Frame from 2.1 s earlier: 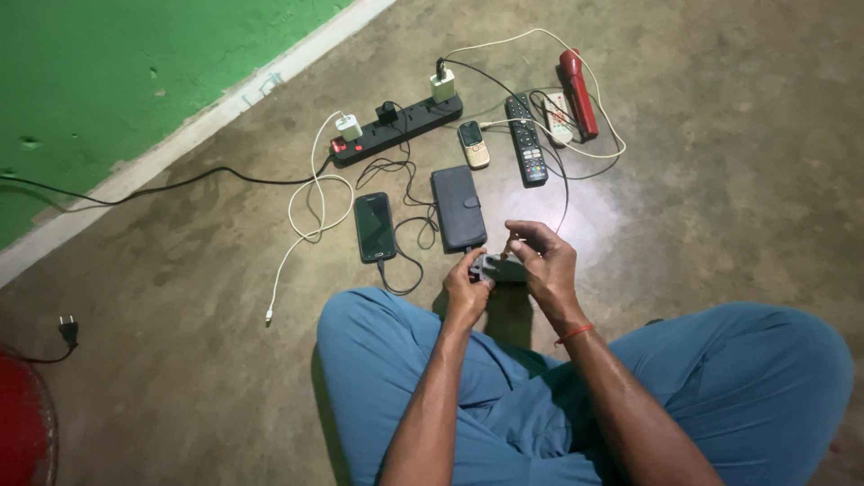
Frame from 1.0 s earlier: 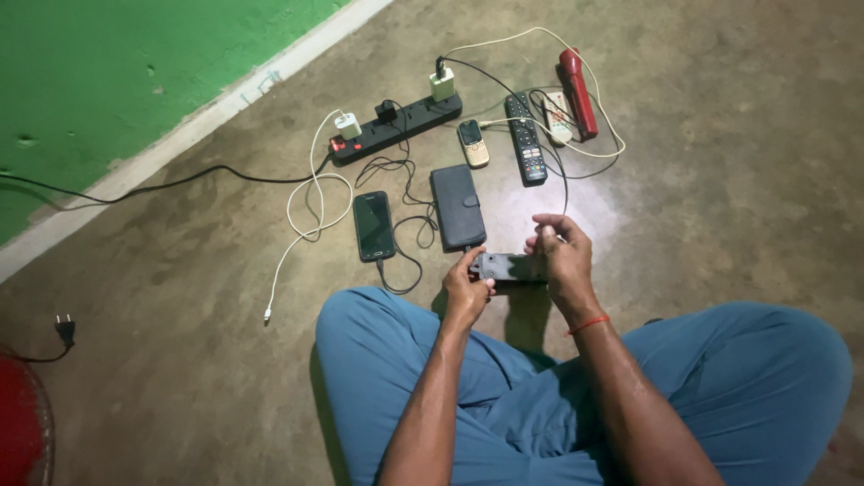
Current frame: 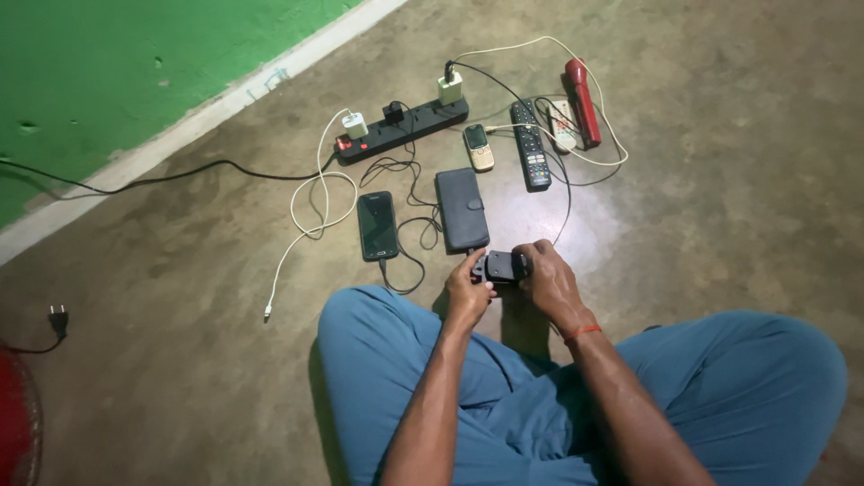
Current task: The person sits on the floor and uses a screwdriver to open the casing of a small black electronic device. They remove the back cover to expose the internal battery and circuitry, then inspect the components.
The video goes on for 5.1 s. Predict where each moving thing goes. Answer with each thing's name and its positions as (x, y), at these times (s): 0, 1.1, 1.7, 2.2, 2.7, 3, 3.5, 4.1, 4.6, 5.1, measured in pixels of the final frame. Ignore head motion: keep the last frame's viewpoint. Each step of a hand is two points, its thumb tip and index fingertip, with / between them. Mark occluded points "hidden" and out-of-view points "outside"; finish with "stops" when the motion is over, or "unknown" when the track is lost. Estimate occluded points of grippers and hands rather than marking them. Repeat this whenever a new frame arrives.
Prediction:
left hand: (488, 285)/(485, 250) (484, 277)/(478, 249) (487, 277)/(484, 262) (472, 275)/(478, 264) (484, 266)/(487, 253) (486, 268)/(484, 254) (492, 270)/(498, 260) (488, 275)/(490, 267) (487, 268)/(490, 261) (487, 258)/(490, 255)

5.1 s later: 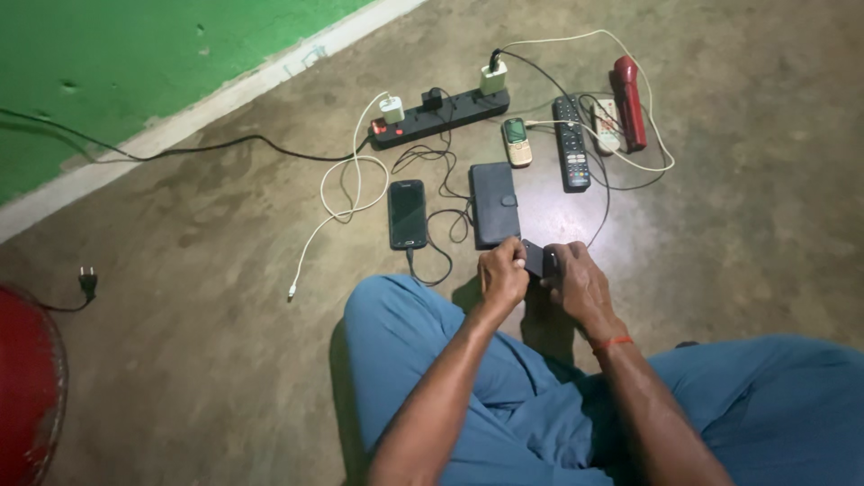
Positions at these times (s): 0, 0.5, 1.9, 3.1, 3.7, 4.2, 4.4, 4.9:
black back cover with battery: (539, 259) (536, 263) (561, 254) (583, 256) (584, 253) (582, 248) (581, 246) (586, 236)
left hand: (516, 257)/(520, 255) (498, 229)/(499, 229) (517, 242)/(519, 241) (523, 249)/(530, 249) (533, 296)/(538, 298) (507, 276)/(510, 276) (510, 278)/(514, 284) (535, 284)/(543, 278)
right hand: (552, 284)/(549, 250) (555, 290)/(551, 254) (566, 278)/(566, 238) (580, 271)/(597, 232) (580, 273)/(598, 237) (577, 267)/(596, 232) (577, 267)/(596, 231) (582, 258)/(602, 220)

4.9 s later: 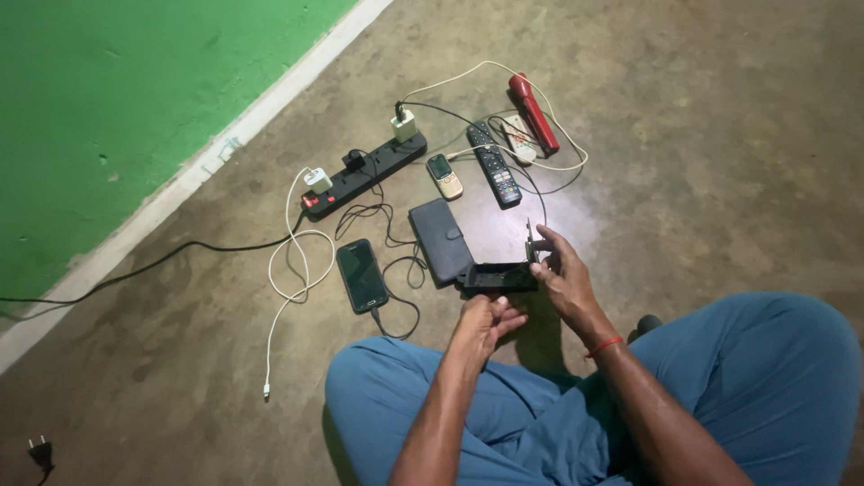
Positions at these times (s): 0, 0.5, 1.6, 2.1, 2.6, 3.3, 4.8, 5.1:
small black electronic device body: (498, 278) (493, 277) (472, 264) (465, 263) stops
left hand: (501, 300)/(506, 293) (499, 280)/(493, 278) (489, 282)/(474, 258) (479, 281)/(474, 268) (475, 277)/(469, 263) (473, 280)/(475, 279) (481, 281)/(466, 259) (482, 281)/(464, 260)
right hand: (533, 267)/(540, 227) (527, 273)/(533, 233) (525, 266)/(524, 234) (524, 266)/(521, 235) (522, 264)/(520, 232) (522, 263)/(518, 234) (524, 266)/(519, 249) (545, 271)/(555, 254)

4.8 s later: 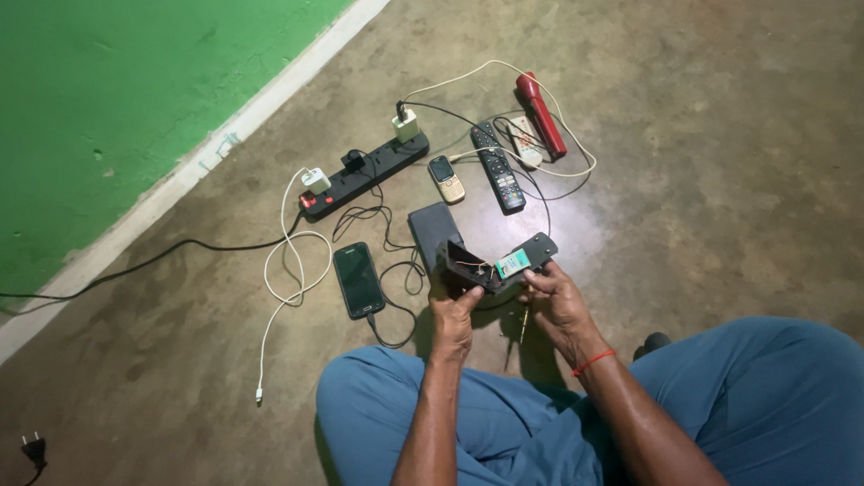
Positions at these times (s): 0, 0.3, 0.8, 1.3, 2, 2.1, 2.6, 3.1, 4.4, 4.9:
small black electronic device body: (466, 269) (465, 269) (468, 272) (471, 268) (470, 264) (471, 264) (486, 269) stops
black back cover with battery: (525, 257) (524, 259) (518, 270) (511, 281) (511, 288) (510, 288) (510, 296) (510, 300) (513, 307) (512, 309)
small thin screwdriver: (524, 321) (545, 323) hidden hidden hidden hidden hidden hidden hidden hidden
left hand: (482, 289)/(468, 265) (483, 288)/(466, 265) (490, 293)/(465, 258) (490, 295)/(472, 260) (487, 289)/(475, 258) (487, 288)/(475, 257) (495, 300)/(485, 262) (496, 300)/(487, 261) (499, 297)/(493, 265) (498, 300)/(493, 267)
right hand: (528, 274)/(524, 255) (550, 278)/(561, 260) (530, 283)/(529, 259) (516, 297)/(510, 268) (516, 300)/(510, 275) (517, 300)/(509, 276) (515, 289)/(510, 279) (513, 290)/(509, 282) (520, 297)/(516, 294) (518, 298)/(518, 294)

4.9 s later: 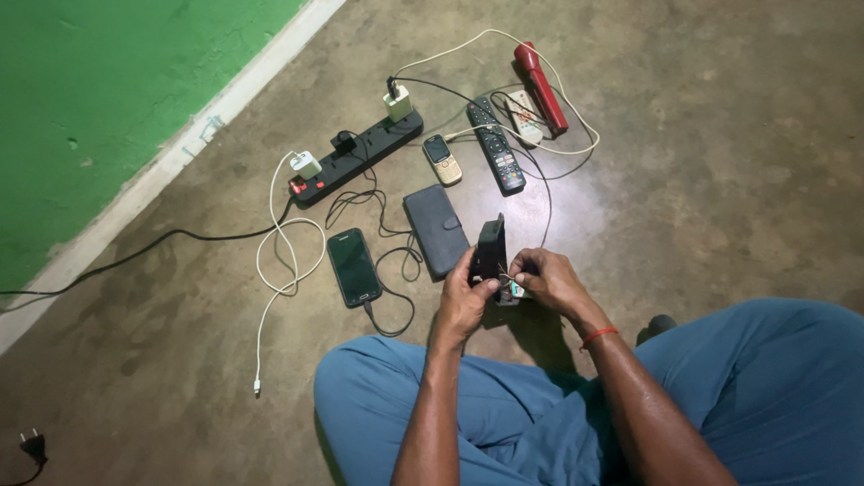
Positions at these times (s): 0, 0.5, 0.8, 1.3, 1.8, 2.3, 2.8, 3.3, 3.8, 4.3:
small black electronic device body: (490, 251) (489, 250) (488, 248) (484, 245) (484, 246) (478, 247) (473, 245) (472, 248) (473, 249) (480, 245)
black back cover with battery: (513, 290) (513, 291) (511, 292) (509, 291) (509, 288) (505, 286) (501, 290) (499, 299) stops
left hand: (498, 282)/(492, 248) (497, 282)/(492, 246) (497, 278)/(491, 248) (494, 274)/(488, 245) (491, 280)/(484, 245) (490, 280)/(476, 244) (481, 276)/(471, 245) (478, 267)/(470, 246) (478, 269)/(451, 238) (487, 272)/(450, 231)
right hand: (519, 278)/(519, 274) (517, 281)/(517, 276) (516, 281)/(516, 276) (514, 283)/(507, 274) (521, 299)/(509, 274) (514, 295)/(501, 270) (514, 299)/(496, 278) (509, 304)/(491, 288) (506, 307)/(487, 289) (501, 301)/(489, 286)

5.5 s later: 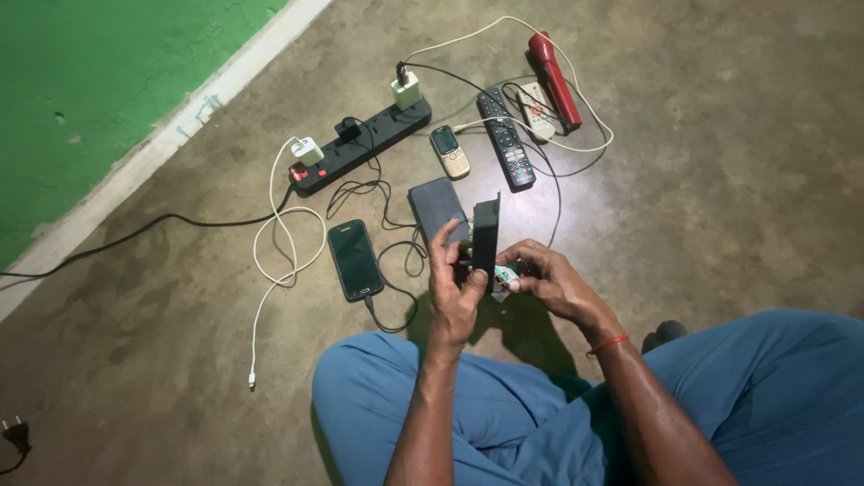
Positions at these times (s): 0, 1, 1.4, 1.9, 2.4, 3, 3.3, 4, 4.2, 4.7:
small black electronic device body: (483, 243) (469, 239) (465, 234) (473, 236) stops
black back cover with battery: (506, 281) (503, 278) (493, 285) (493, 289) stops
left hand: (489, 268)/(454, 222) (470, 262)/(442, 222) (465, 255)/(439, 229) (471, 252)/(439, 227) (473, 255)/(441, 226) (478, 257)/(439, 227) (483, 257)/(439, 225) (482, 259)/(437, 225) stops
right hand: (511, 288)/(500, 268) (512, 289)/(500, 262) (502, 291)/(493, 277) (495, 295)/(491, 284) (494, 294)/(496, 286) (500, 292)/(502, 290) (499, 293)/(502, 288) (494, 294)/(492, 281) stops

